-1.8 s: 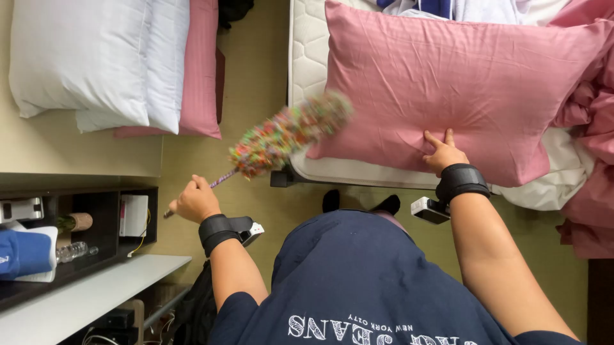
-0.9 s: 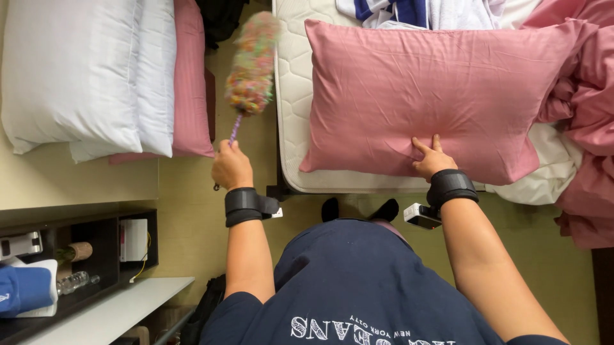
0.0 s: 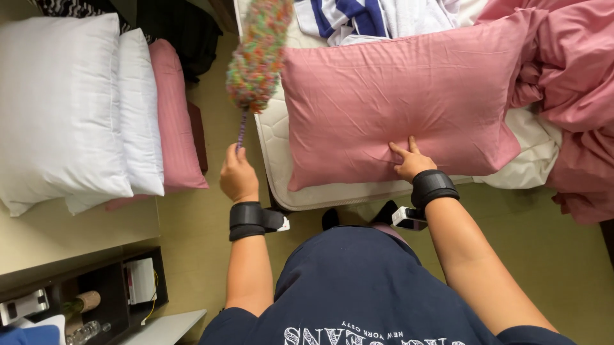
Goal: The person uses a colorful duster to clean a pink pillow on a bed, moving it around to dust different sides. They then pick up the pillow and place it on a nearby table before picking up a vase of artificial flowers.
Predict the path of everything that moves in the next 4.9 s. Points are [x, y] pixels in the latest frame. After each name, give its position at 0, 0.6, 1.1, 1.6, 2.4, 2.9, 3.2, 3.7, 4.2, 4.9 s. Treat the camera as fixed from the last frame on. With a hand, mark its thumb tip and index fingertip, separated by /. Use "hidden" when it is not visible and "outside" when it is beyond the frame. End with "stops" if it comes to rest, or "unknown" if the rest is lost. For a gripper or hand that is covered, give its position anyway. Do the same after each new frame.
multicolored fluffy duster: [256, 62] [298, 75] [358, 101] [297, 58] [339, 84] [282, 68] [363, 113] [234, 82] [360, 92] [256, 64]
left hand: [241, 149]/[236, 144] [253, 159]/[249, 149] [268, 166]/[274, 157] [253, 156]/[249, 146] [266, 160]/[266, 151] [244, 157]/[240, 146] [272, 168]/[278, 157] [221, 168]/[215, 159] [283, 147]/[287, 139] [235, 165]/[230, 154]

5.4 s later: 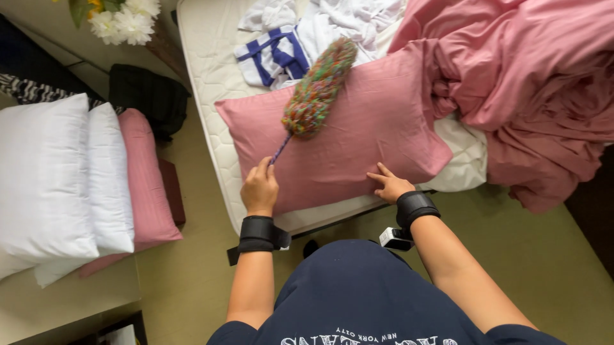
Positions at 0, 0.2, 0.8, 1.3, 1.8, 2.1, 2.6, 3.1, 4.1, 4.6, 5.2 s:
multicolored fluffy duster: [314, 98] [377, 95] [426, 183] [422, 190] [361, 166] [352, 195] [335, 218] [337, 195] [394, 182] [297, 129] [219, 133]
left hand: [271, 166]/[270, 158] [323, 157]/[322, 148] [355, 200]/[357, 196] [358, 206]/[356, 202] [288, 205]/[284, 201] [280, 217]/[277, 217] [263, 225]/[256, 228] [264, 228]/[263, 224] [298, 199]/[295, 197] [249, 191]/[246, 189] [213, 206]/[209, 206]
right hand: [377, 194]/[368, 174] [416, 200]/[414, 189] [458, 212]/[455, 204] [438, 201]/[437, 196] [436, 196]/[432, 193] [433, 204]/[430, 200] [417, 229]/[414, 225] [408, 227]/[406, 222] [414, 235]/[412, 232] [415, 232]/[413, 228] [416, 225]/[414, 221]

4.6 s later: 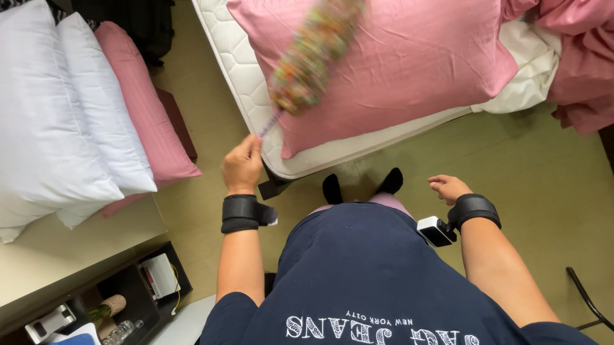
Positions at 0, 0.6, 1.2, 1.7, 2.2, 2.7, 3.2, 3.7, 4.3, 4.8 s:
multicolored fluffy duster: [309, 63] [217, 68] [353, 51] [262, 43] [243, 72] [270, 43] [263, 28] outside outside outside
pink pillow: [376, 58] [376, 58] [376, 58] [388, 80] [389, 69] [383, 75] [348, 62] [331, 33] [318, 34] [314, 43]
left hand: [254, 137]/[251, 135] [215, 153]/[212, 153] [273, 133]/[270, 126] [257, 138]/[253, 140] [270, 150]/[263, 155] [290, 136]/[282, 139] [225, 112]/[222, 111] [246, 25]/[239, 28] [276, 22]/[271, 1] [265, 17]/[269, 21]
right hand: [431, 185]/[428, 181] [433, 178]/[430, 173] [470, 93]/[483, 75] [479, 41]/[504, 20] [477, 33]/[515, 22] [470, 44]/[491, 50] [443, 67]/[465, 70] outside/[453, 11] outside outside

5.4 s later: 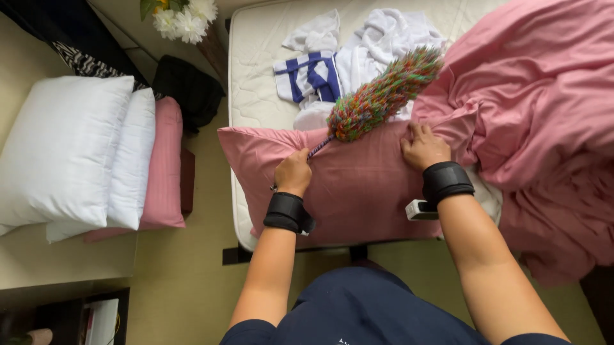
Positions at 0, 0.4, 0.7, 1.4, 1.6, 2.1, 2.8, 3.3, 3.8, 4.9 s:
multicolored fluffy duster: [374, 102] [383, 117] [396, 151] [295, 190] [248, 193] [370, 200] [417, 226] [228, 213] [333, 205] [288, 116]
pink pillow: [347, 182] [350, 190] [353, 211] [354, 185] [352, 185] [345, 182] [330, 186] [348, 198] [343, 192] [355, 214]
left hand: [303, 155]/[307, 154] [303, 187]/[303, 177] [323, 224]/[320, 212] [276, 282]/[270, 269] [260, 285]/[251, 275] [313, 278]/[316, 259] [327, 291]/[339, 272] [244, 306]/[233, 297] [287, 288]/[285, 276] [301, 204]/[278, 175]
right hand: [404, 140]/[412, 123] [415, 171]/[433, 144] [421, 196]/[439, 170] [411, 200]/[448, 161] [409, 204]/[445, 164] [408, 203]/[437, 158] [420, 197]/[425, 181] [407, 216]/[441, 174] [406, 211]/[439, 167] [420, 216]/[450, 181]

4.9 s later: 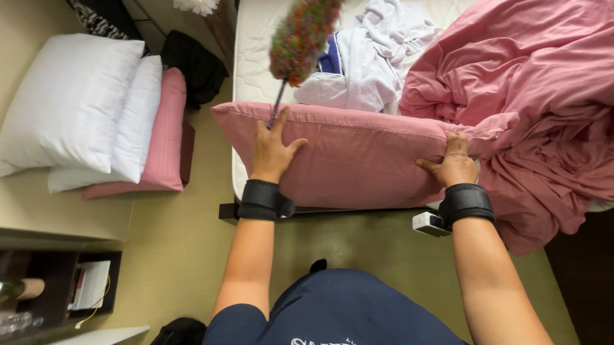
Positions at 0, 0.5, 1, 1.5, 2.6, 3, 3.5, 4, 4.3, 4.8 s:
multicolored fluffy duster: [299, 46] [318, 54] [335, 26] outside [398, 143] [205, 141] [392, 84] [232, 99] [353, 72] [289, 81]
pink pillow: [357, 155] [356, 157] [344, 147] [360, 14] [362, 118] stops
left hand: [305, 140]/[286, 106] [303, 128]/[297, 115] [285, 90]/[285, 91] [264, 39]/[263, 38] [324, 173]/[326, 163] [221, 196]/[220, 200] [317, 139]/[316, 126] [246, 164]/[242, 170] [310, 137]/[303, 137] [278, 149]/[274, 158]
right hand: [418, 163]/[450, 129] [420, 153]/[447, 123] [428, 105]/[427, 103] [450, 41]/[455, 43] [403, 183]/[406, 164] [400, 152]/[406, 120] [401, 152]/[407, 113] [401, 145]/[409, 105] stops

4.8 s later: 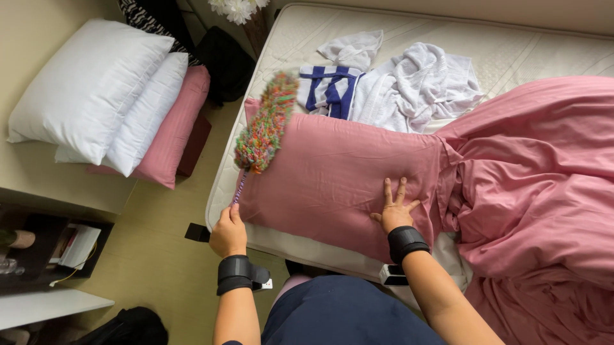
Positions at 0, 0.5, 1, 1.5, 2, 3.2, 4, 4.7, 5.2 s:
multicolored fluffy duster: [263, 133] [378, 187] [280, 136] [379, 186] [248, 136] [331, 128] [342, 232] [344, 227] [360, 165]
left hand: [235, 204]/[233, 208] [291, 219]/[286, 219] [247, 208]/[243, 215] [292, 217]/[286, 217] [231, 205]/[230, 210] [260, 192]/[256, 190] [271, 214]/[268, 212] [267, 213]/[266, 212] [267, 183]/[265, 183]
right hand: [371, 218]/[387, 179] [374, 217]/[390, 190] [368, 223]/[385, 184] [369, 221]/[385, 190] [370, 224]/[386, 186] [369, 231]/[387, 192] [368, 275]/[377, 268] [370, 270]/[376, 264] [368, 278]/[371, 274]

